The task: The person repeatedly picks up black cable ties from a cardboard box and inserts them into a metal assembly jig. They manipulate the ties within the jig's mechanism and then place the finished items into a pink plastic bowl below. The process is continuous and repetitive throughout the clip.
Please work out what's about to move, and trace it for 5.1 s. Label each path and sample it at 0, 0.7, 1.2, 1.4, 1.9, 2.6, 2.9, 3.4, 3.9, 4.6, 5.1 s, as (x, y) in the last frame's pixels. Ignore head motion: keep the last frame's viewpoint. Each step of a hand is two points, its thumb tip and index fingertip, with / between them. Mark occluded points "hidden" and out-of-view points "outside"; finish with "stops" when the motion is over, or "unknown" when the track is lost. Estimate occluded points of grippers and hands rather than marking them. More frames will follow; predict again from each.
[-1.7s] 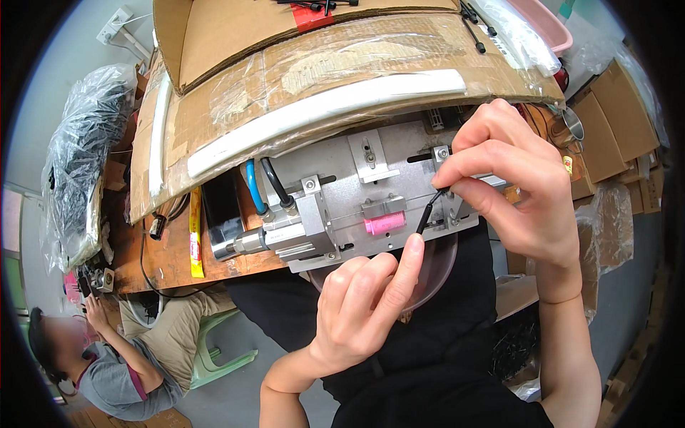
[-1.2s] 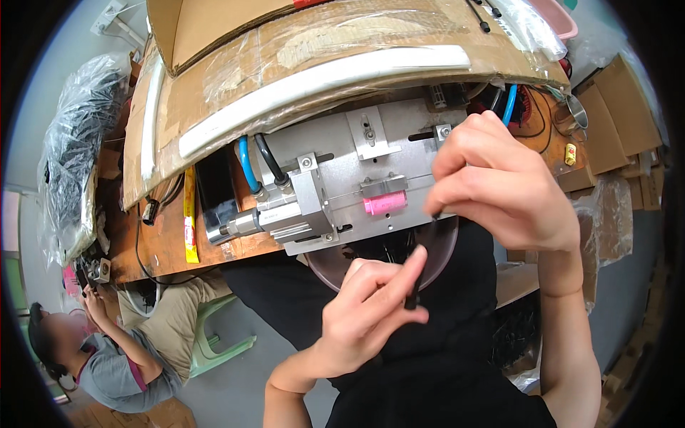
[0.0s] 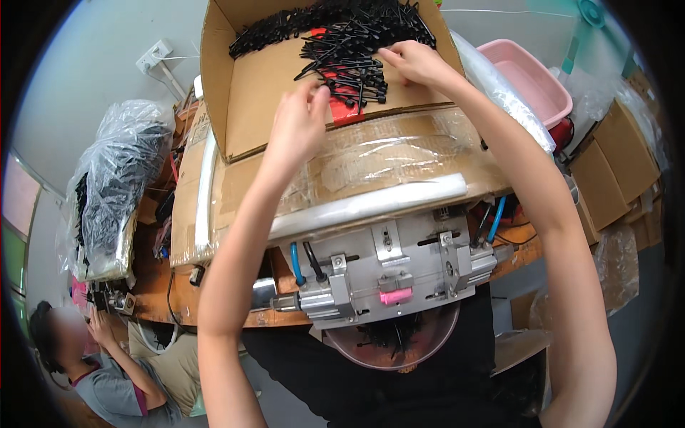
bunch of black cable ties: (351, 73) (347, 150) (353, 145) (354, 157) stops
black cable tie: hidden (232, 134) (232, 134) (232, 134) (232, 134) (232, 134) (232, 134) (231, 126) (247, 138) (267, 174) (267, 174)
black cable tie: hidden hidden hidden hidden hidden hidden (317, 172) (361, 134) (435, 129) (416, 145) (416, 145)
left hand: (331, 95)/(322, 87) (341, 135)/(350, 105) (330, 180)/(331, 161) (296, 170)/(300, 149) (238, 149)/(237, 137) (283, 162)/(284, 145) (283, 182)/(285, 166) (234, 150)/(236, 134) (233, 148)/(238, 124) (240, 190)/(239, 176) (254, 207)/(255, 201)
right hand: (378, 55)/(392, 64) (362, 134)/(384, 141) (425, 180)/(432, 178) (408, 176)/(415, 172) (296, 154)/(303, 149) (357, 148)/(353, 126) (334, 185)/(328, 172) (357, 147)/(351, 137) (434, 129)/(428, 118) (415, 145)/(421, 140) (449, 119)/(452, 113)

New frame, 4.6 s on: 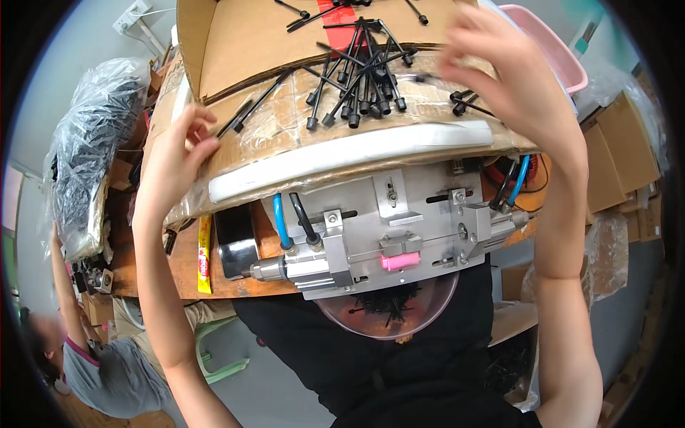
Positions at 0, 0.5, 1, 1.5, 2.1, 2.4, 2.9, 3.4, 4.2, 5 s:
black cable tie: (234, 118) (234, 118) (247, 131) (381, 244) (398, 237) (398, 238) (399, 245) hidden hidden hidden
black cable tie: hidden hidden (391, 74) (524, 100) (510, 111) (507, 115) (437, 242) (400, 249) hidden hidden
black cable tie: (260, 102) (260, 102) (260, 102) (260, 102) (260, 102) (260, 102) (260, 102) (260, 102) (292, 162) hidden
left hand: (208, 139)/(208, 122) (224, 157)/(224, 149) (236, 182)/(239, 166) (376, 307)/(383, 261) (393, 297)/(401, 254) (393, 297)/(402, 255) (392, 307)/(391, 260) (363, 307)/(358, 261) (318, 255)/(311, 196) (395, 243)/(409, 189)
right hand: (432, 78)/(440, 72) (464, 61)/(468, 56) (401, 70)/(389, 65) (549, 120)/(521, 93) (509, 159)/(507, 134) (511, 158)/(507, 132) (430, 287)/(440, 250) (407, 300)/(400, 263) outside/(417, 1) (430, 295)/(436, 263)

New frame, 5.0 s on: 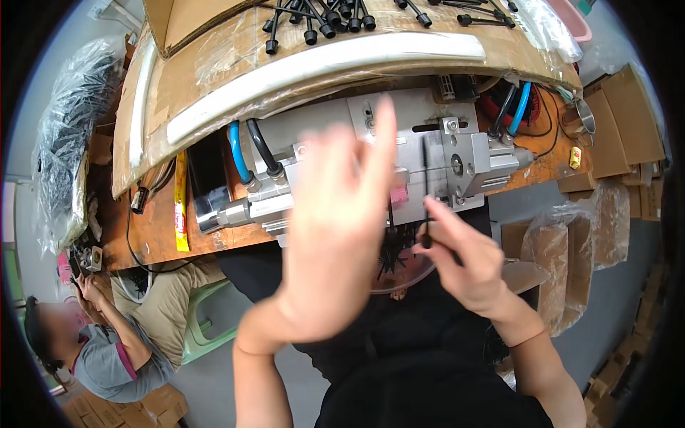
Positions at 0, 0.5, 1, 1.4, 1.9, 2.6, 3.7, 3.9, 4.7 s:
black cable tie: (426, 187) (385, 182) hidden hidden hidden hidden hidden hidden hidden
black cable tie: (415, 11) (415, 11) (415, 11) (415, 11) outside (552, 25) (374, 195) hidden hidden
black cable tie: hidden hidden (272, 22) (272, 22) (278, 40) (377, 179) hidden hidden hidden
black cable tie: hidden hidden hidden hidden hidden (271, 34) (311, 132) (388, 184) hidden
left hand: (377, 176)/(389, 106) outside (387, 248)/(389, 197) (382, 229)/(390, 170) (305, 38)/(298, 30) (385, 249)/(391, 199) (341, 222)/(339, 167) (386, 256)/(393, 205) (293, 40)/(295, 35)
right hand: (423, 242)/(428, 201) (395, 244)/(392, 190) outside (446, 1)/outside outside (577, 70)/(557, 35) (382, 102)/(360, 61) outside (401, 243)/(393, 204)

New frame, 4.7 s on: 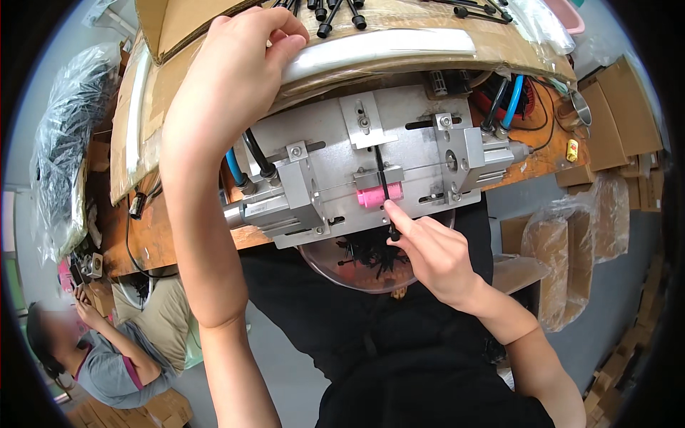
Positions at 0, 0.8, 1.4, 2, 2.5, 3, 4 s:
black cable tie: hidden hidden (383, 219) (391, 202) hidden hidden hidden
black cable tie: hidden (268, 34) (260, 43) (327, 143) (380, 167) hidden hidden
black cable tie: hidden hidden hidden hidden hidden (299, 8) (378, 170)
black cable tie: hidden hidden hidden hidden (344, 8) (346, 3) (452, 175)
left hand: (288, 41)/(290, 36) (375, 239)/(373, 185) (259, 68)/(255, 47) (343, 238)/(341, 171) (380, 249)/(388, 188) (288, 26)/(292, 11) (379, 235)/(388, 179)
right hand: (399, 240)/(390, 200) (368, 7)/outside (397, 240)/(389, 198) (409, 263)/(394, 248) (411, 293)/(404, 279) (354, 17)/(343, 4) (442, 227)/(448, 184)

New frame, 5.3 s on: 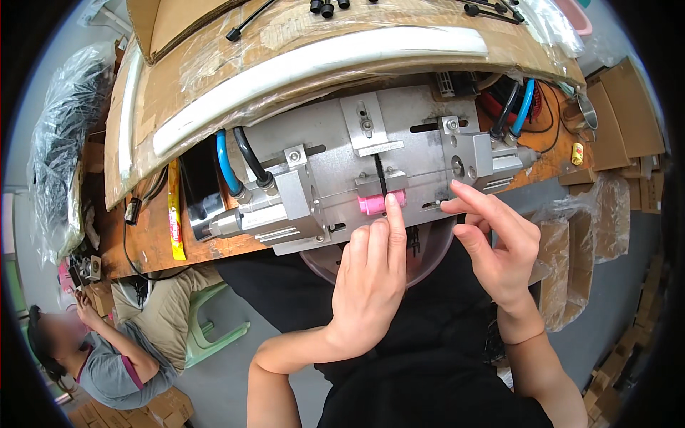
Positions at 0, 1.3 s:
left hand: (383, 251)/(389, 195) (364, 253)/(373, 198)
right hand: (444, 228)/(454, 179) outside

